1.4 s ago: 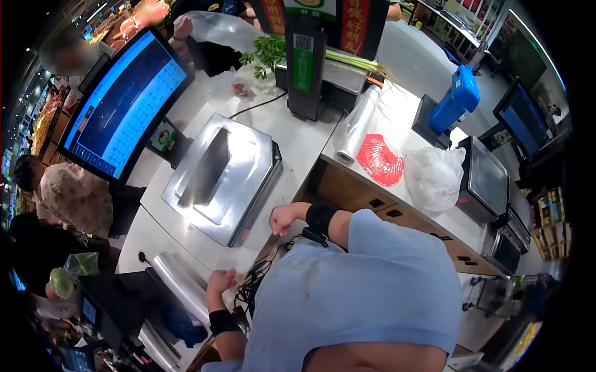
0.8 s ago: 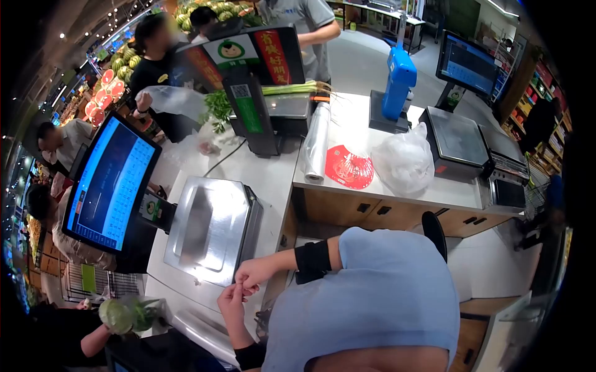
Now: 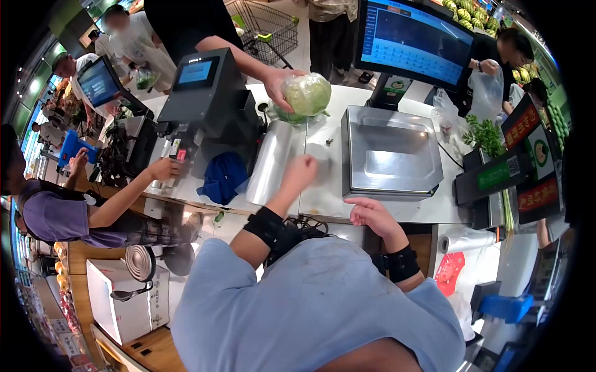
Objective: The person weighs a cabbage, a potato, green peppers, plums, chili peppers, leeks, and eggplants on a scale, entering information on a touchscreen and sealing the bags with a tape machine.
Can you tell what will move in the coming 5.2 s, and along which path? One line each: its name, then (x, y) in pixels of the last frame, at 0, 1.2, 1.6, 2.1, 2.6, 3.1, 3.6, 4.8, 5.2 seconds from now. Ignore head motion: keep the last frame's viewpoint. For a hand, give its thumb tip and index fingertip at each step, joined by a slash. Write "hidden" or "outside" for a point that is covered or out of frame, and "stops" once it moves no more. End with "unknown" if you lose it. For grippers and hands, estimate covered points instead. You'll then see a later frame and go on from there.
plastic-wrapped green cabbage: (306, 94) (305, 126) (322, 125) (409, 143) (407, 148) (401, 147) stops
left hand: (313, 158)/(314, 161) (298, 125)/(303, 132) (316, 132)/(300, 109) (400, 158)/(408, 119) (400, 155)/(400, 108) (406, 99)/(407, 84) (410, 62)/(413, 49) (403, 191)/(402, 194) (408, 158)/(399, 131)
right hand: (357, 208)/(346, 200) (317, 111)/(326, 114) (340, 124)/(354, 117) (411, 162)/(421, 133) (413, 170)/(432, 140) (427, 209)/(445, 191) (424, 225)/(437, 214) (442, 209)/(446, 204) (436, 196)/(442, 190)

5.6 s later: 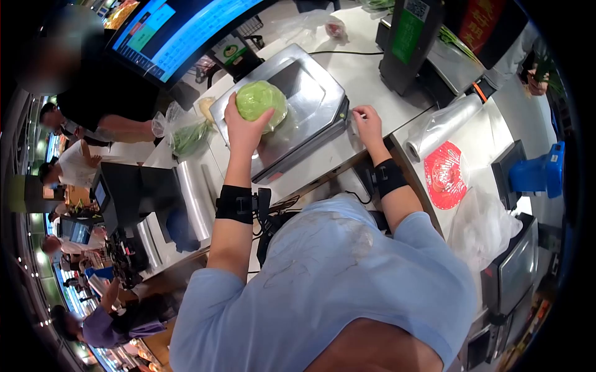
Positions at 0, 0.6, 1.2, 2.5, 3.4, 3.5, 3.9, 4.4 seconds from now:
plastic-wrapped green cabbage: (261, 106) (245, 125) (221, 178) (201, 161) (206, 163) (205, 165) (194, 173) hidden
plastic-wrapped potato: (207, 108) (207, 108) (207, 108) (216, 105) (269, 99) (268, 99) (280, 97) (280, 97)
white price label: hidden (248, 124) (210, 185) hidden hidden hidden hidden hidden
left hand: (271, 109)/(233, 91) (238, 133)/(215, 120) (211, 192)/(198, 172) (208, 165)/(185, 159) (219, 168)/(190, 163) (216, 175)/(189, 174) (191, 189)/(181, 185) (163, 117)/(153, 115)
right hand: (355, 110)/(355, 108) (250, 110)/(251, 102) (218, 194)/(197, 160) (204, 119)/(208, 96) (262, 115)/(260, 81) (261, 118)/(262, 81) (271, 103)/(284, 61) (327, 80)/(342, 64)

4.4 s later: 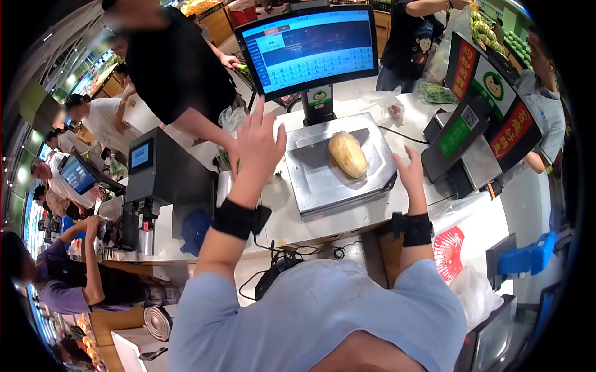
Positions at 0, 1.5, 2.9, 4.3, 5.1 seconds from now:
plastic-wrapped potato: (347, 154) (347, 154) (371, 149) (264, 148) (255, 150)
white price label: hidden hidden (397, 160) (261, 149) (259, 149)
left hand: (280, 125)/(273, 117) (335, 163)/(318, 156) (359, 138)/(348, 126) (272, 146)/(258, 145) (199, 122)/(207, 123)
right hand: (395, 154)/(406, 146) (413, 195)/(417, 189) (394, 151)/(393, 147) (346, 179)/(353, 172) (349, 185)/(354, 177)

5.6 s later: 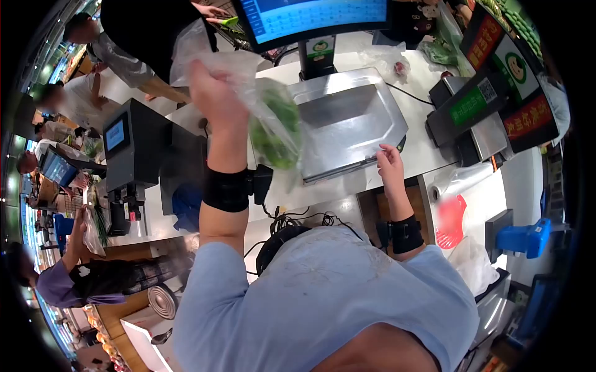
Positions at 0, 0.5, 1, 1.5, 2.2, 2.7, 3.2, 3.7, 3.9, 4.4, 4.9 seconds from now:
clear bag of green peppers: (273, 126) (338, 119) (337, 115) (337, 115) (337, 115) (337, 115) (342, 116) (374, 121) (386, 133) (398, 179) (320, 230)
white price label: hidden hidden hidden hidden hidden hidden hidden (413, 130) (406, 131) (415, 190) hidden
left hand: (197, 57)/(218, 59) (320, 45)/(333, 52) (294, 53)/(288, 49) (277, 18)/(272, 11) (285, 133)/(283, 124) (383, 139)/(360, 90) (348, 82)/(335, 71) (335, 66)/(351, 60) (348, 83)/(369, 77) (348, 107)/(372, 95) (317, 175)/(256, 124)
right hand: (377, 150)/(379, 143) (411, 158)/(411, 153) (404, 160)/(405, 160) (403, 161)/(403, 164) (411, 162)/(412, 161) (408, 151)/(414, 144) (408, 148)/(410, 146) (421, 127)/(423, 120) (403, 139)/(409, 120) (422, 151)/(429, 120) (297, 191)/(284, 190)

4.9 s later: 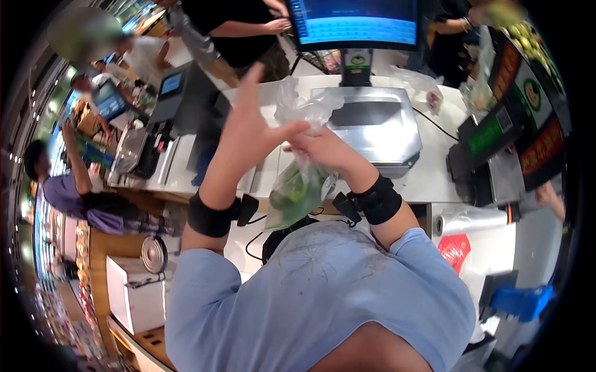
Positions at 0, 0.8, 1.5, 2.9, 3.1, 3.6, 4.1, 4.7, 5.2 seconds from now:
clear bag of green peppers: (300, 184) (178, 169) (171, 159) (278, 77) (281, 75) (263, 17) hidden hidden hidden
large roll of clear plastic bags: (245, 145) (245, 145) (245, 145) (239, 148) (237, 148) (243, 146) (265, 150) (257, 164) (224, 161)
left hand: (297, 116)/(263, 70) (164, 147)/(155, 153) (157, 135)/(153, 141) (239, 165)/(223, 157) (241, 164)/(226, 152) (246, 148)/(232, 146) (262, 147)/(249, 137) (241, 164)/(257, 166) (197, 171)/(234, 159)
right hand: (287, 139)/(280, 141) (178, 158)/(180, 156) (172, 150)/(174, 147) (270, 54)/(280, 55) (272, 56)/(282, 57) (258, 133)/(270, 130) (268, 146)/(278, 154) (281, 148)/(293, 154) (275, 123)/(260, 133)

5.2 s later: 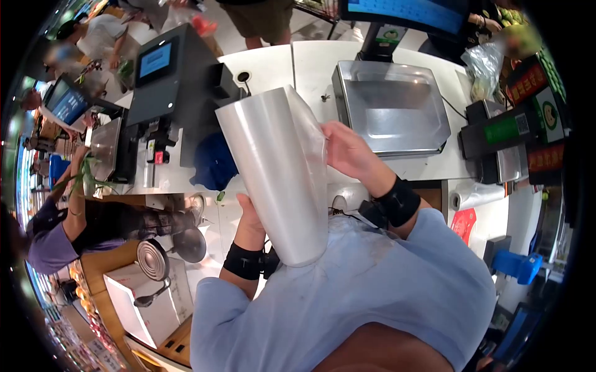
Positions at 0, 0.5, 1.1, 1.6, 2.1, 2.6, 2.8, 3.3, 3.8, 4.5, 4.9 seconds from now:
large roll of clear plastic bags: (277, 175) (273, 193) (276, 172) (272, 147) (271, 146) (285, 142) (292, 143) (318, 151) (324, 167) hidden hidden
clear bag of green plums: hidden (231, 30) (231, 30) (298, 101) (307, 97) (398, 84) (415, 102) (405, 95) stops
left hand: (238, 194)/(280, 165) (238, 190)/(284, 163) (249, 154)/(276, 152) (285, 142)/(257, 136) (298, 150)/(268, 122) (303, 152)/(280, 125) (303, 151)/(280, 126) (309, 132)/(293, 110) outside (343, 88)/(340, 84) (395, 83)/(376, 68)
right hand: (336, 116)/(306, 125) (346, 135)/(336, 145) (342, 162)/(346, 167) (289, 90)/(312, 71) (313, 64)/(313, 66) (412, 48)/(412, 39) (422, 72)/(420, 73) (450, 103)/(462, 83) (445, 154)/(443, 155) (447, 166)/(446, 164) (448, 159)/(452, 153)

